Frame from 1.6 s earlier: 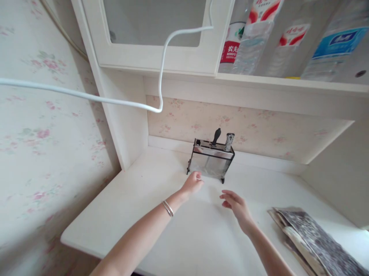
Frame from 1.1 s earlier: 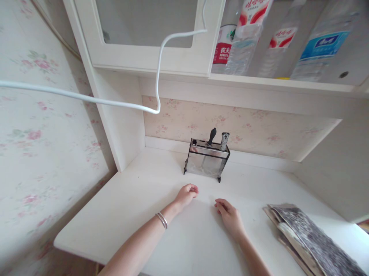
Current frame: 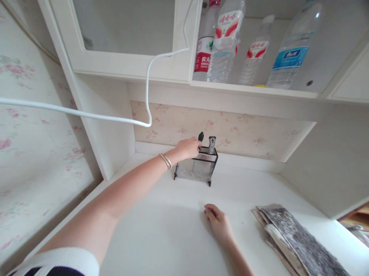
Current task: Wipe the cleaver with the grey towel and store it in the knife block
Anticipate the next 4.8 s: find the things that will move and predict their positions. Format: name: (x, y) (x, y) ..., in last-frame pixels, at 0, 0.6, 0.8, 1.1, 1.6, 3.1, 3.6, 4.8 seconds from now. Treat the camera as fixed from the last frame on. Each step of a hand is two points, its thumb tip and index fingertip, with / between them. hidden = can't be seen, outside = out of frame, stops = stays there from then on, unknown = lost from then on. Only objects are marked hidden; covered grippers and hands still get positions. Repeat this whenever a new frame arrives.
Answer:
black-handled honing steel: (200, 141) (200, 130) (200, 119) (199, 125) (148, 154) (117, 207) (117, 209) (110, 215)
left hand: (200, 151)/(202, 150) (203, 121)/(208, 116) (202, 108)/(206, 93) (202, 116)/(200, 95) (146, 168)/(136, 164) (111, 228)/(112, 228) (109, 235)/(109, 231) (102, 236)/(98, 228)
right hand: (207, 209)/(204, 209) (208, 209)/(204, 209) (208, 209)/(204, 209) (208, 209)/(204, 209) (207, 210)/(204, 209) (207, 210)/(204, 209) (206, 210)/(204, 210) (205, 148)/(211, 154)

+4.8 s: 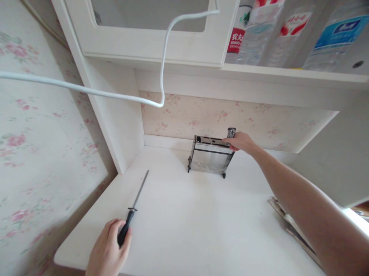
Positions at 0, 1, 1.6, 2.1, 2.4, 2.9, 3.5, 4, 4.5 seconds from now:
black-framed metal knife block: (210, 156) (210, 156) (210, 156) (210, 156) (210, 156) (210, 156) (210, 156) (207, 153) (179, 142)
steel cleaver with mottled handle: (231, 137) (228, 143) (160, 202) (157, 209) (157, 210) (164, 204) stops
left hand: (130, 229)/(124, 222) (126, 227)/(122, 221) (124, 227)/(121, 222) (123, 227)/(120, 224) (125, 227)/(122, 223) (121, 220)/(118, 221) (199, 161)/(197, 158) unknown
right hand: (223, 140)/(230, 146) (226, 151)/(231, 142) (167, 221)/(159, 219) (162, 231)/(156, 224) (158, 232)/(154, 225) (175, 232)/(165, 220) (231, 171)/(235, 165) (223, 149)/(223, 144) (193, 145)/(194, 134)

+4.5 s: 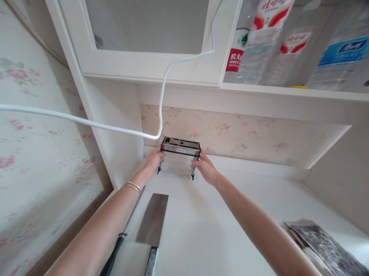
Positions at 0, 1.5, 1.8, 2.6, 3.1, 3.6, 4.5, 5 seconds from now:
black-handled honing steel: (123, 235) (123, 235) (123, 235) (123, 235) (123, 235) (123, 235) (125, 234) (116, 230)
steel cleaver with mottled handle: (153, 232) (153, 232) (153, 232) (153, 232) (153, 232) (153, 232) (153, 232) (149, 226)
grey patterned towel: (323, 249) outside (227, 255) (183, 247) (190, 245) (186, 245) (184, 242) (184, 242)
left hand: (163, 157)/(167, 148) (149, 275)/(152, 254) (148, 262)/(150, 244) (150, 264)/(151, 247) (182, 241)/(180, 227) (169, 232)/(174, 224) (118, 248)/(122, 233) (109, 245)/(113, 234)
right hand: (193, 162)/(194, 149) (298, 268)/(299, 248) outside/(222, 231) (204, 228)/(204, 219) (204, 237)/(202, 224) (203, 241)/(197, 227) outside outside/(137, 272)

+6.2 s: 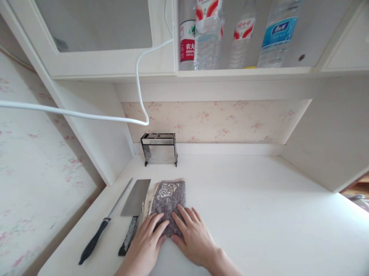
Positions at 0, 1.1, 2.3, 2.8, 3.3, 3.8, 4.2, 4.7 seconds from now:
left hand: (163, 236)/(169, 223) (178, 223)/(181, 225) (178, 225)/(180, 226) (178, 225)/(181, 227) (178, 226)/(181, 229) (179, 227)/(182, 230) (178, 227)/(182, 230) (179, 224)/(182, 227)
right hand: (174, 239)/(172, 215) (188, 215)/(186, 216) (190, 220)/(188, 220) (187, 218)/(190, 222) (186, 218)/(188, 224) (186, 219)/(187, 225) (185, 219)/(187, 226) (185, 222)/(188, 231)

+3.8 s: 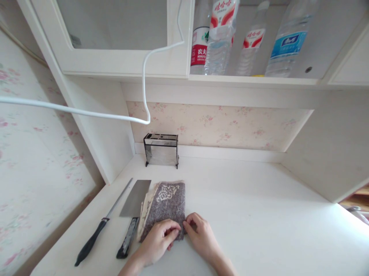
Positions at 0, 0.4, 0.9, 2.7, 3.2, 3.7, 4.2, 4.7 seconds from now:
black-framed metal knife block: (161, 150) (161, 150) (161, 150) (162, 148) (182, 149) (201, 149) (199, 152) (199, 152)
grey patterned towel: (164, 209) (165, 209) (164, 208) (164, 211) (164, 211) (164, 211) (164, 211) (163, 216)
left hand: (180, 230)/(183, 233) (180, 230)/(183, 233) (181, 227)/(183, 230) (150, 139)/(151, 138) unknown
right hand: (187, 222)/(187, 228) (186, 222)/(187, 229) (186, 226)/(188, 234) (168, 148)/(173, 141) unknown

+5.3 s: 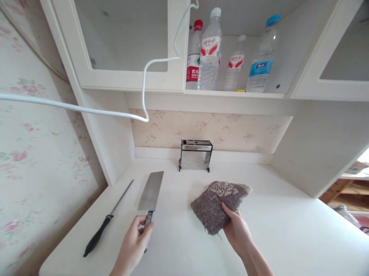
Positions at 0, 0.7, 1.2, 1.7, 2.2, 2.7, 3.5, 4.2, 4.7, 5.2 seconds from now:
steel cleaver with mottled handle: (150, 202) (192, 202) (198, 202) (201, 198) (203, 211) (208, 216) (198, 206) (203, 220) (186, 199) (207, 188)
grey patterned towel: (219, 204) (213, 214) (224, 204) (206, 207) (222, 195) (245, 184) (211, 212) (225, 197) (270, 210) (208, 209)
left hand: (154, 220)/(152, 223) (194, 233)/(191, 228) (197, 238)/(197, 232) (200, 241)/(202, 230) (194, 248)/(196, 241) (193, 252)/(192, 244) (185, 232)/(188, 251) (185, 231)/(191, 244) (166, 217)/(175, 227) (196, 216)/(199, 233)
right hand: (222, 202)/(221, 195) (221, 211)/(210, 202) (226, 198)/(214, 190) (204, 211)/(205, 204) (221, 197)/(223, 193) (247, 184)/(247, 180) (209, 214)/(209, 206) (222, 197)/(221, 193) (277, 200)/(267, 191) (208, 212)/(208, 208)

